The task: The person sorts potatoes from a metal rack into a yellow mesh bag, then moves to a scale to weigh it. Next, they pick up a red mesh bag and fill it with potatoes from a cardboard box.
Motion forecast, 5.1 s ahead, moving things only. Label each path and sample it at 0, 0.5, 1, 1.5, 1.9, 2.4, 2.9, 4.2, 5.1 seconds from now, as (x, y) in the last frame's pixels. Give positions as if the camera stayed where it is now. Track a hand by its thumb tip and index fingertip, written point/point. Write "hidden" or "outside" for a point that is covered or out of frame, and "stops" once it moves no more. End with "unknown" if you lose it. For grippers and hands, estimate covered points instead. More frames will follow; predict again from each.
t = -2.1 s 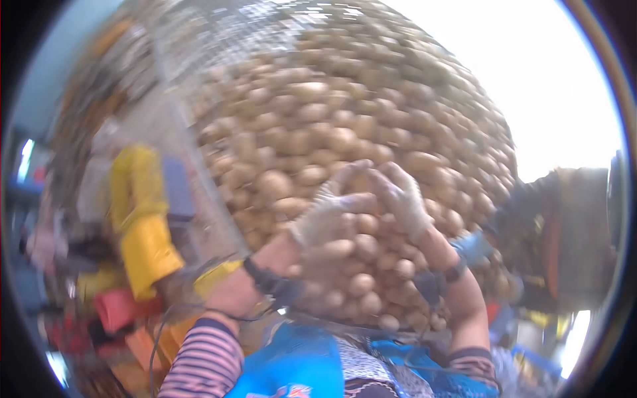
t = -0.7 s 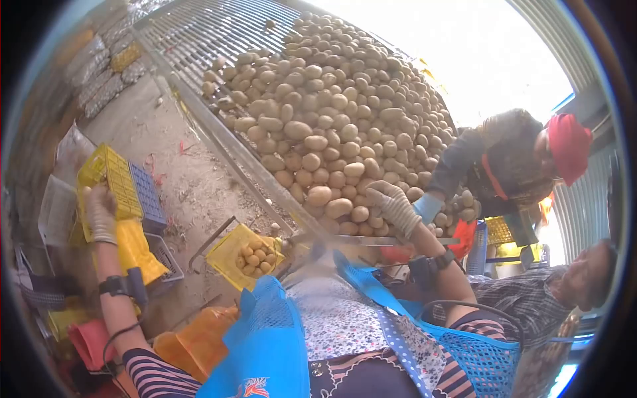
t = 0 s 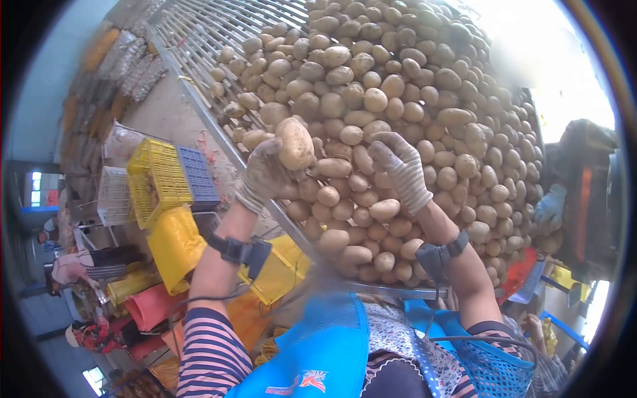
large oblong potato: (295, 144) (257, 273) hidden hidden hidden hidden hidden hidden hidden
pair of brown potatoes: hidden hidden hidden hidden hidden hidden (443, 88) (256, 294) hidden
left hand: (287, 143)/(307, 128) (241, 264)/(263, 263) (282, 280)/(273, 261) (368, 200)/(367, 176) (435, 128)/(449, 104) (455, 102)/(461, 83) (446, 70)/(448, 85) (250, 286)/(260, 280) (395, 189)/(386, 165)
right hand: (375, 144)/(370, 142) (321, 199)/(315, 182) (357, 265)/(360, 251) (476, 200)/(501, 186) (451, 168)/(461, 145) (508, 97)/(509, 92) (460, 92)/(466, 79) (264, 292)/(259, 283) (507, 148)/(511, 135)

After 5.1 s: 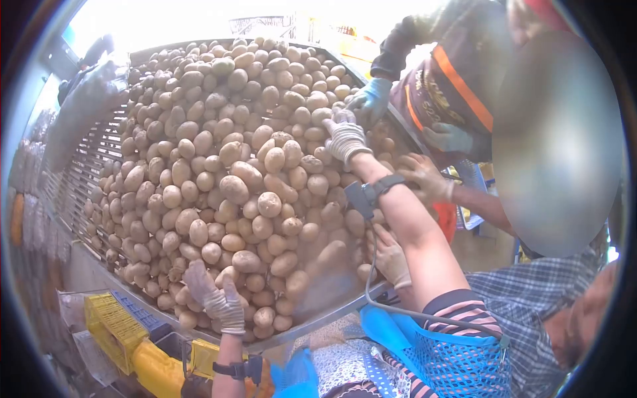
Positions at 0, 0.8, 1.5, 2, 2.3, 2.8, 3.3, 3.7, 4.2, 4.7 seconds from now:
oblong tan potato: hidden (284, 155) (185, 349) (217, 392) hidden hidden hidden hidden hidden hidden
pair of round potatoes: hidden (326, 121) (230, 330) outside hidden hidden hidden hidden hidden hidden
rough brown potato: hidden hidden hidden hidden hidden hidden (256, 158) (234, 209) (197, 259) hidden
left hand: (223, 275)/(199, 262) (290, 173)/(283, 139) (213, 364)/(202, 339) (227, 391)/(223, 392) (187, 361)/(168, 354) (273, 215)/(248, 191) (212, 197)/(215, 185) (213, 192)/(230, 191) (179, 238)/(186, 228) (138, 184)/(126, 175)
right hand: (329, 135)/(326, 119) (329, 128)/(326, 111) (231, 317)/(208, 310) outside/(218, 392) (254, 297)/(244, 285) (244, 189)/(234, 179) (271, 146)/(253, 147) (229, 222)/(226, 198) (194, 147)/(191, 141) (197, 186)/(186, 173)

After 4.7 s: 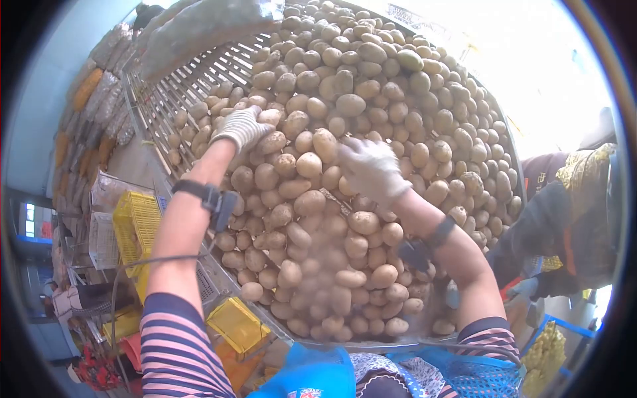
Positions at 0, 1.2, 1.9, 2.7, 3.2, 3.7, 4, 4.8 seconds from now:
oval tan potato: hidden hidden hidden (254, 243) (229, 333) hidden hidden hidden
smooth pale potato: hidden hidden hidden hidden hidden (236, 157) (220, 159) (220, 338)
left hand: (270, 127)/(256, 109) (218, 330)/(232, 327) (317, 216)/(315, 181) (231, 241)/(270, 232) (215, 325)/(222, 316) (238, 156)/(235, 143) (215, 156)/(224, 150) (208, 333)/(217, 331)
right hand: (347, 170)/(342, 151) (228, 350)/(229, 334) (427, 203)/(430, 192) (289, 248)/(284, 225) (240, 322)/(235, 307) (256, 196)/(236, 185) (259, 181)/(242, 165) (224, 323)/(221, 329)

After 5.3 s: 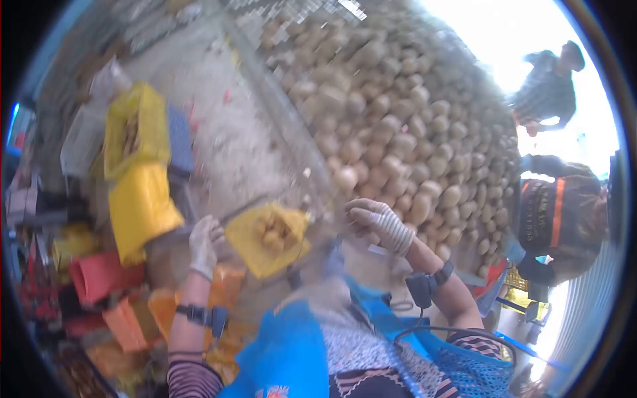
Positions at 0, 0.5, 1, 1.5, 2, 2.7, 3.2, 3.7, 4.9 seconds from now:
oval brown potato: hidden hidden (380, 71) (424, 193) (411, 300) (382, 291) (239, 317) hidden hidden
rough brown potato: hidden hidden hidden (462, 147) (444, 255) (392, 252) (223, 304) (242, 284) hidden
left hand: (209, 219)/(212, 217) (377, 55)/(373, 36) (389, 68)/(376, 60) (427, 164)/(442, 158) (436, 275)/(441, 237) (391, 262)/(398, 245) (219, 305)/(221, 305) (221, 273)/(231, 272) (469, 188)/(468, 163)
right hand: (357, 210)/(349, 204) (394, 45)/(396, 35) (380, 48)/(385, 41) (480, 141)/(456, 132) (453, 262)/(447, 220) (405, 245)/(391, 232) (361, 264)/(352, 257) (409, 250)/(402, 239) (478, 185)/(479, 168)

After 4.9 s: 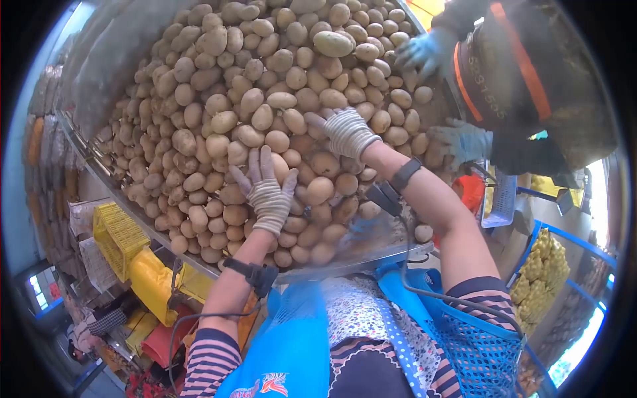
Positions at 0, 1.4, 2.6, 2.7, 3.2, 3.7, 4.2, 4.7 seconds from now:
pale potato with dark blemish: (276, 167) (177, 342) hidden hidden hidden hidden hidden hidden
round tan potato: (320, 127) (202, 287) hidden hidden hidden hidden hidden hidden
oblong pale potato: hidden hidden hidden hidden hidden (207, 193) (180, 262) (190, 298)
round tan potato: hidden hidden hidden hidden hidden (280, 152) (226, 244) (203, 293)
left hand: (289, 174)/(260, 152) (181, 341)/(173, 338) (140, 266)/(136, 257) (171, 258)/(167, 246) (258, 182)/(244, 159) (188, 187)/(217, 173) (168, 258)/(181, 246) (181, 297)/(191, 287)
right hand: (329, 141)/(314, 119) (192, 276)/(197, 280) (207, 298)/(206, 284) (232, 253)/(231, 243) (295, 173)/(280, 156) (276, 156)/(272, 141) (221, 168)/(224, 146) (208, 222)/(196, 209)

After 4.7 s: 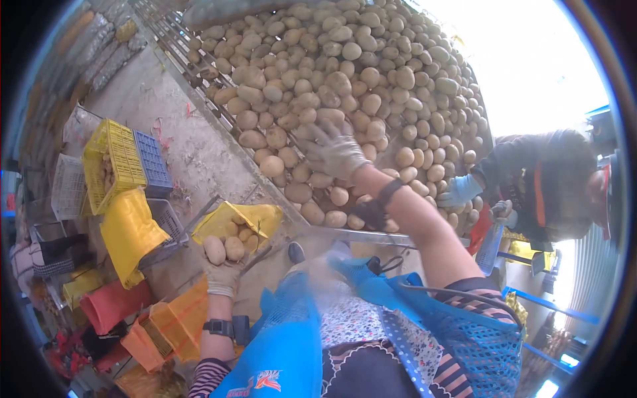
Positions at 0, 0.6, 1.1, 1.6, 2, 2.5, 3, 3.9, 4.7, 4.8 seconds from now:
round pale potato: (272, 166) (279, 149) (270, 149) (246, 214) hidden hidden hidden hidden hidden hidden
small brown potato: hidden hidden (290, 153) (270, 203) hidden hidden hidden hidden hidden hidden
pair of oval potatoes: hidden hidden hidden hidden hidden (365, 145) (329, 166) (255, 209) hidden hidden
greenish potato: (439, 56) (439, 56) (439, 56) (439, 56) (439, 56) (439, 56) (439, 56) (351, 148) (185, 278) (185, 276)
left hand: (202, 244)/(221, 236) (288, 157)/(276, 136) (251, 143)/(281, 145) (230, 222)/(254, 209) (209, 249)/(217, 246) (359, 122)/(367, 123) (372, 86)/(372, 81) (236, 195)/(265, 185) (183, 258)/(201, 247) (181, 258)/(197, 247)
right hand: (315, 160)/(307, 143) (396, 183)/(396, 161) (316, 160)/(299, 152) (286, 213)/(290, 195) (363, 172)/(360, 153) (396, 83)/(396, 76) (387, 162)/(383, 149) (369, 119)/(333, 125) (262, 236)/(258, 217) (273, 233)/(268, 220)

